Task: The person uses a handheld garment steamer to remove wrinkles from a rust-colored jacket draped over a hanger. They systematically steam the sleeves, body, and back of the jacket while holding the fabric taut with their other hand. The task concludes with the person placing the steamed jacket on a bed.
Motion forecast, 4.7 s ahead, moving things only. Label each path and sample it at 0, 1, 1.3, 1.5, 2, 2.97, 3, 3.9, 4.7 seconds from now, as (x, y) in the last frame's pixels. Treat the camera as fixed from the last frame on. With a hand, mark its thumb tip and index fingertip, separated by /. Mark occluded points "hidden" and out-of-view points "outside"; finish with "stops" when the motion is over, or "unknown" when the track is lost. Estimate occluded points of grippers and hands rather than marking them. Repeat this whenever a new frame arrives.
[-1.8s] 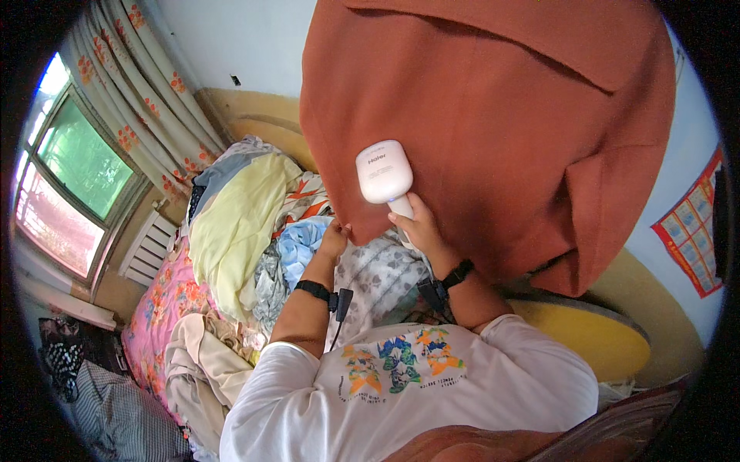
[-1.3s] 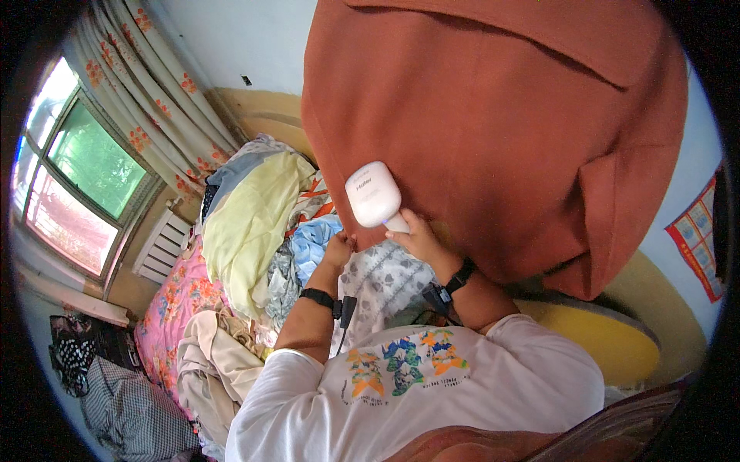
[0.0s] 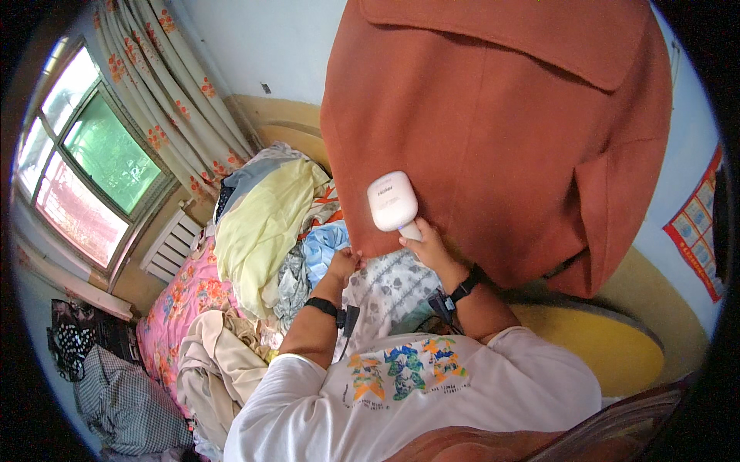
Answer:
white handheld garment steamer: (397, 209) (367, 136) (369, 164) (375, 197) (396, 227) (437, 193) (435, 196) (500, 180) (494, 218)
rust-colored jacket: (491, 129) (492, 124) (494, 122) (497, 121) (491, 129) (481, 128) (480, 127) (468, 113) (470, 109)
left hand: (361, 251)/(362, 254) (362, 253)/(362, 259) (360, 254)/(359, 260) (360, 253)/(360, 257) (353, 250)/(355, 252) (348, 250)/(349, 251) (347, 250)/(349, 251) (336, 245)/(343, 237) (355, 248)/(354, 244)
right hand: (400, 238)/(405, 224) (369, 172)/(378, 162) (372, 196)/(380, 182) (382, 228)/(389, 211) (405, 257)/(411, 238) (433, 222)/(443, 209) (432, 226)/(442, 212) (485, 212)/(498, 200) (480, 246)/(496, 233)

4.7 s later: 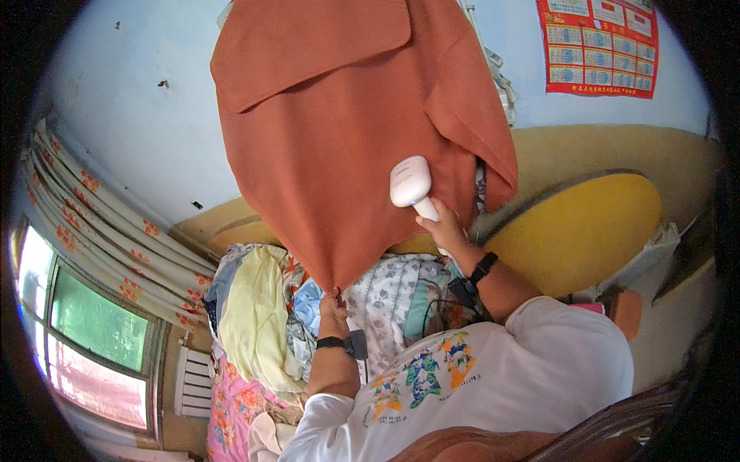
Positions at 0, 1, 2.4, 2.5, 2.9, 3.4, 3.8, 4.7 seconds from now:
white handheld garment steamer: (415, 191) (374, 108) (428, 186) (433, 190) (440, 175) (451, 151) (512, 141) (553, 147)
rust-colored jacket: (353, 127) (346, 131) (357, 112) (357, 112) (357, 112) (357, 112) (357, 112) (362, 108)
left hand: (336, 289)/(334, 286) (325, 291)/(324, 288) (323, 306)/(323, 308) (329, 308)/(329, 310) (333, 304)/(330, 296) (377, 252)/(377, 250) (431, 213)/(431, 205) (470, 167)/(476, 167)
right hand: (418, 218)/(425, 201) (375, 141)/(386, 135) (425, 213)/(437, 199) (429, 218)/(443, 203) (438, 208)/(452, 187) (467, 190)/(469, 169) (522, 171)/(515, 151) (561, 172)/(554, 157)

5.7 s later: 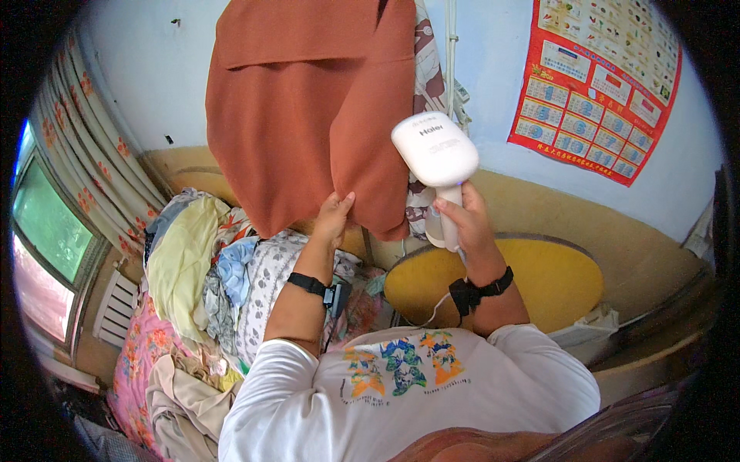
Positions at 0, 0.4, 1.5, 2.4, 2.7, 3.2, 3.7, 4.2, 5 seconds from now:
white handheld garment steamer: (441, 166) (396, 151) (416, 163) (394, 163) (401, 170) (394, 190) (387, 210) (367, 191) (387, 208)
left hand: (355, 194)/(358, 186) (369, 208)/(368, 206) (319, 144)/(326, 144) (359, 205)/(359, 200) (347, 202)/(350, 201) (358, 222)/(357, 218) (297, 214)/(295, 209) (290, 223)/(285, 221) (303, 205)/(299, 201)
right hand: (441, 199)/(441, 178) (396, 182)/(403, 167) (416, 193)/(419, 177) (397, 192)/(399, 179) (404, 198)/(405, 185) (399, 217)/(399, 206) (395, 237)/(399, 226) (375, 221)/(381, 208) (394, 236)/(400, 222)

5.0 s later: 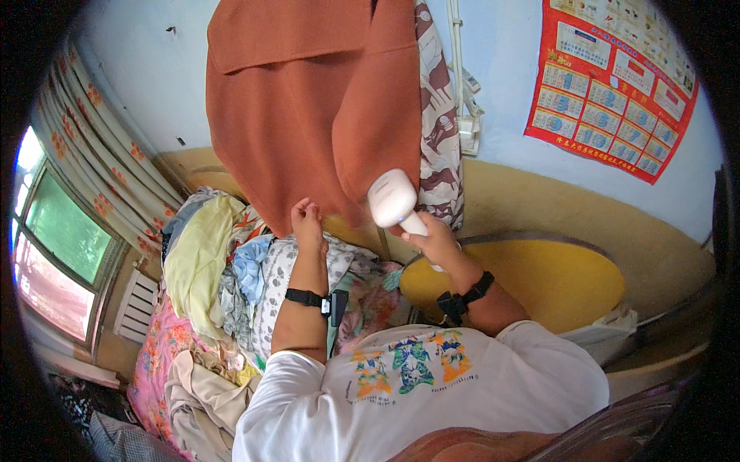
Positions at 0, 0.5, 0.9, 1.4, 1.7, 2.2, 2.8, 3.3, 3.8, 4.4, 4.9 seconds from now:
white handheld garment steamer: (398, 207) (417, 190) (419, 195) (416, 200) (437, 187) (492, 176) (501, 173) (481, 170) (559, 171) (566, 186) (527, 180)
rust-colored jacket: (312, 104) (312, 104) (312, 103) (309, 107) (313, 106) (326, 114) (332, 114) (329, 111) (340, 111) (343, 105) (343, 105)
left hand: (312, 204)/(309, 201) (323, 174)/(330, 175) (353, 179)/(356, 182) (330, 182)/(336, 182) (345, 191)/(350, 192) (445, 203)/(450, 206) (463, 208)/(466, 208) (384, 170)/(385, 160) (425, 190)/(428, 193) (460, 253)/(460, 252) (403, 189)/(374, 168)
right hand: (405, 236)/(411, 221) (420, 219)/(423, 206) (422, 223)/(423, 208) (420, 227)/(421, 214) (437, 215)/(438, 201) (488, 205)/(489, 196) (494, 205)/(496, 185) (483, 204)/(480, 189) (553, 204)/(553, 187) (558, 217)/(560, 200) (522, 211)/(521, 196)

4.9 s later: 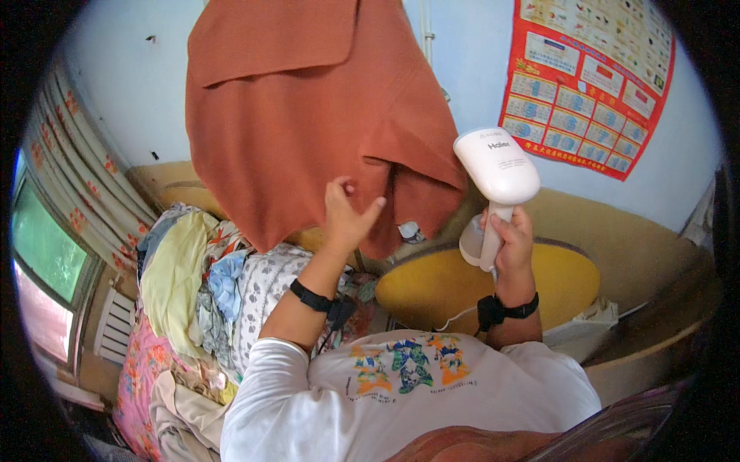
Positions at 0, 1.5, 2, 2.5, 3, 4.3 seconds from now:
white handheld garment steamer: (498, 186) (352, 154) (354, 196) (355, 142) (356, 202) (354, 146)
rust-colored jacket: (318, 119) (303, 124) (315, 114) (309, 125) (314, 132) (320, 118)
left hand: (377, 200)/(349, 180) (364, 238)/(375, 229) (280, 253)/(287, 246) (252, 249)/(256, 242) (251, 248)/(252, 239) (217, 271)/(216, 264)
right hand: (495, 216)/(493, 201) (355, 187)/(359, 177) (347, 221)/(360, 209) (340, 165)/(355, 162) (346, 222)/(359, 208) (342, 166)/(352, 162)

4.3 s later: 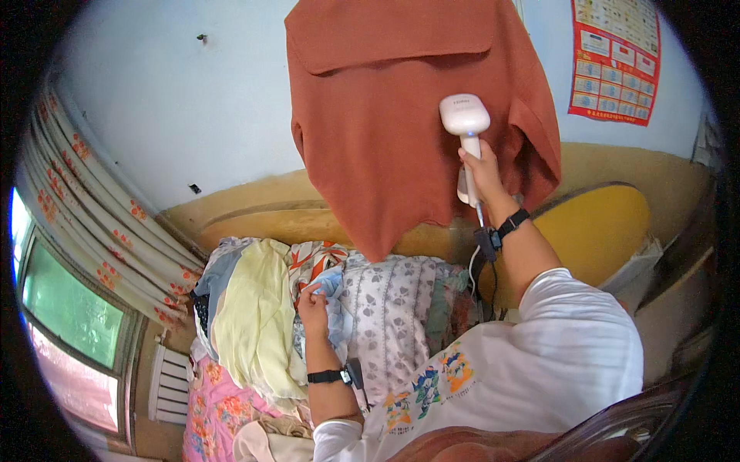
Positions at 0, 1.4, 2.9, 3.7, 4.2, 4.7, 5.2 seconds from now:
white handheld garment steamer: (467, 132) (488, 113) (472, 132) (487, 122) (423, 146) (428, 129) (409, 144)
rust-colored jacket: (410, 115) (410, 115) (405, 110) (413, 124) (402, 109) (389, 122) (403, 96)
left hand: (322, 294)/(320, 286) (358, 100)/(347, 84) (362, 190)/(366, 189) (350, 210)/(350, 207) (248, 261)/(250, 258) (249, 278)/(240, 265) (235, 288)/(230, 277)
right hand: (462, 151)/(466, 146) (487, 134)/(487, 129) (472, 156)/(472, 140) (485, 144)/(485, 134) (425, 168)/(426, 160) (427, 153)/(428, 146) (412, 168)/(412, 160)

